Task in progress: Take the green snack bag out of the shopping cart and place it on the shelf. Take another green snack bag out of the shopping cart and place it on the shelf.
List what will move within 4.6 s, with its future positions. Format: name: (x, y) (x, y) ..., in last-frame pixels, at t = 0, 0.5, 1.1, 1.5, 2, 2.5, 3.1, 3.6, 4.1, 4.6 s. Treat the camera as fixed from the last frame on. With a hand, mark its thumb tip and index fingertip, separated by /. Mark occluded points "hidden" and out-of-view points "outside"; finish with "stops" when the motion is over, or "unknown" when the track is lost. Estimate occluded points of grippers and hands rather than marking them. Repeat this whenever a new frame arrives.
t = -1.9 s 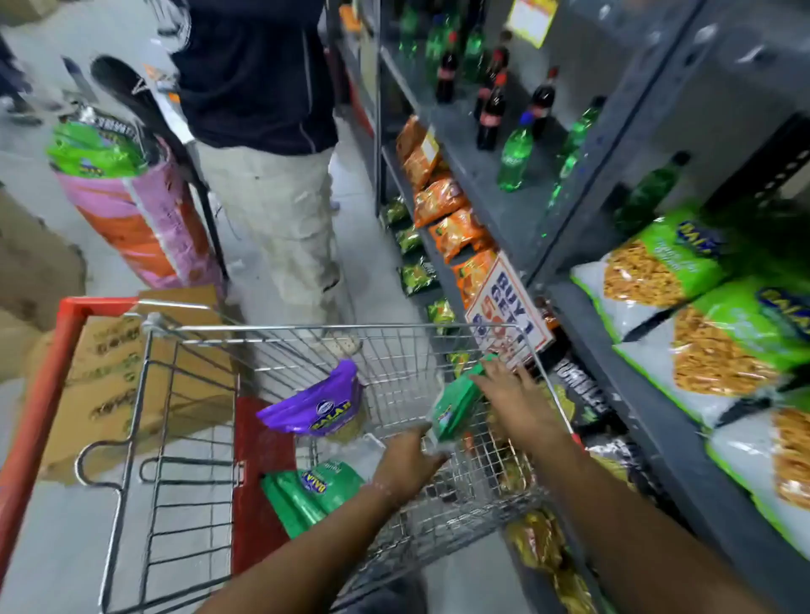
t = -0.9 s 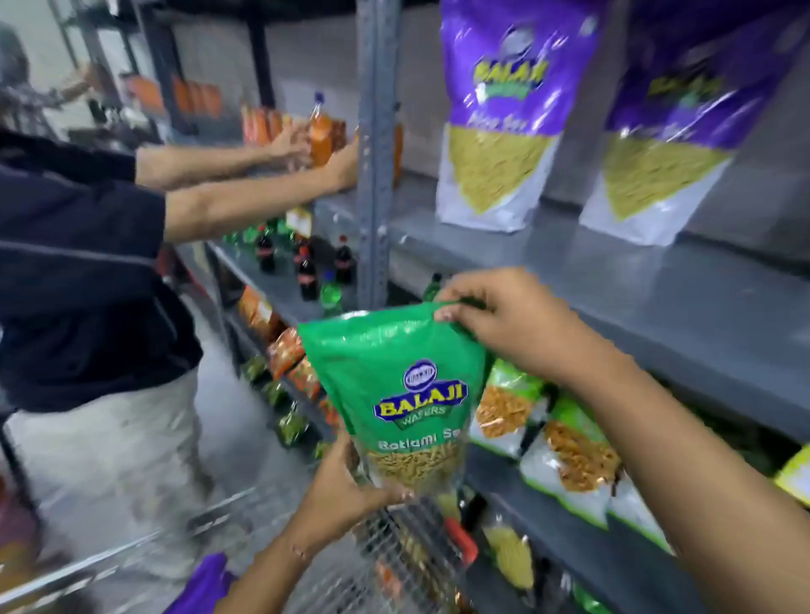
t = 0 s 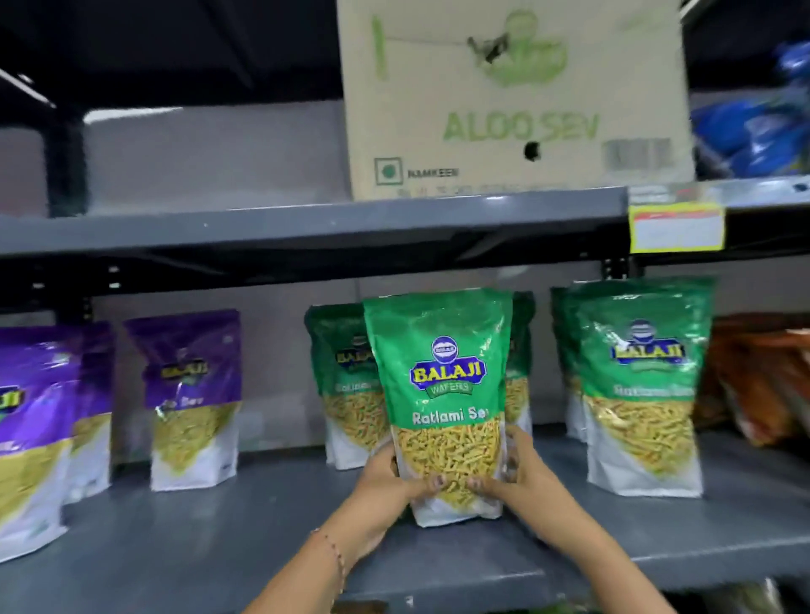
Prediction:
green Balaji Ratlami Sev snack bag: (445, 405) (469, 392) stops
green Balaji Ratlami Sev snack bag: hidden hidden hidden hidden hidden hidden outside (132, 430) (320, 410) (326, 407)
left hand: (450, 491)/(428, 451) (476, 466)/(455, 435) (401, 431)/(388, 426) outside unknown
right hand: (463, 488)/(483, 424) (491, 460)/(520, 419) (478, 437)/(498, 410) outside unknown

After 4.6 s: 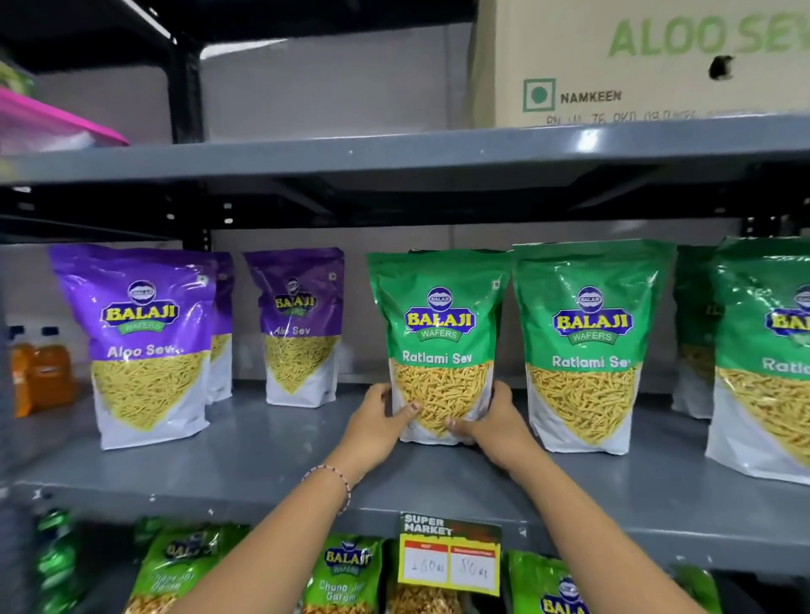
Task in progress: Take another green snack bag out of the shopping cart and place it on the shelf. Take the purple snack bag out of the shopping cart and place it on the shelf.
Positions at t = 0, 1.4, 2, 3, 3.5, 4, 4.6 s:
green Balaji Ratlami Sev snack bag: (586, 347) (586, 347) (586, 347) (586, 347) (586, 347) (589, 347) (618, 349)
purple Balaji Aloo Sev snack bag: hidden hidden outside (271, 340) (267, 345) stops
right hand: (446, 421)/(478, 382) outside outside (258, 432)/(309, 390) (530, 388)/(545, 373) (614, 403)/(639, 381) (657, 395)/(670, 384)

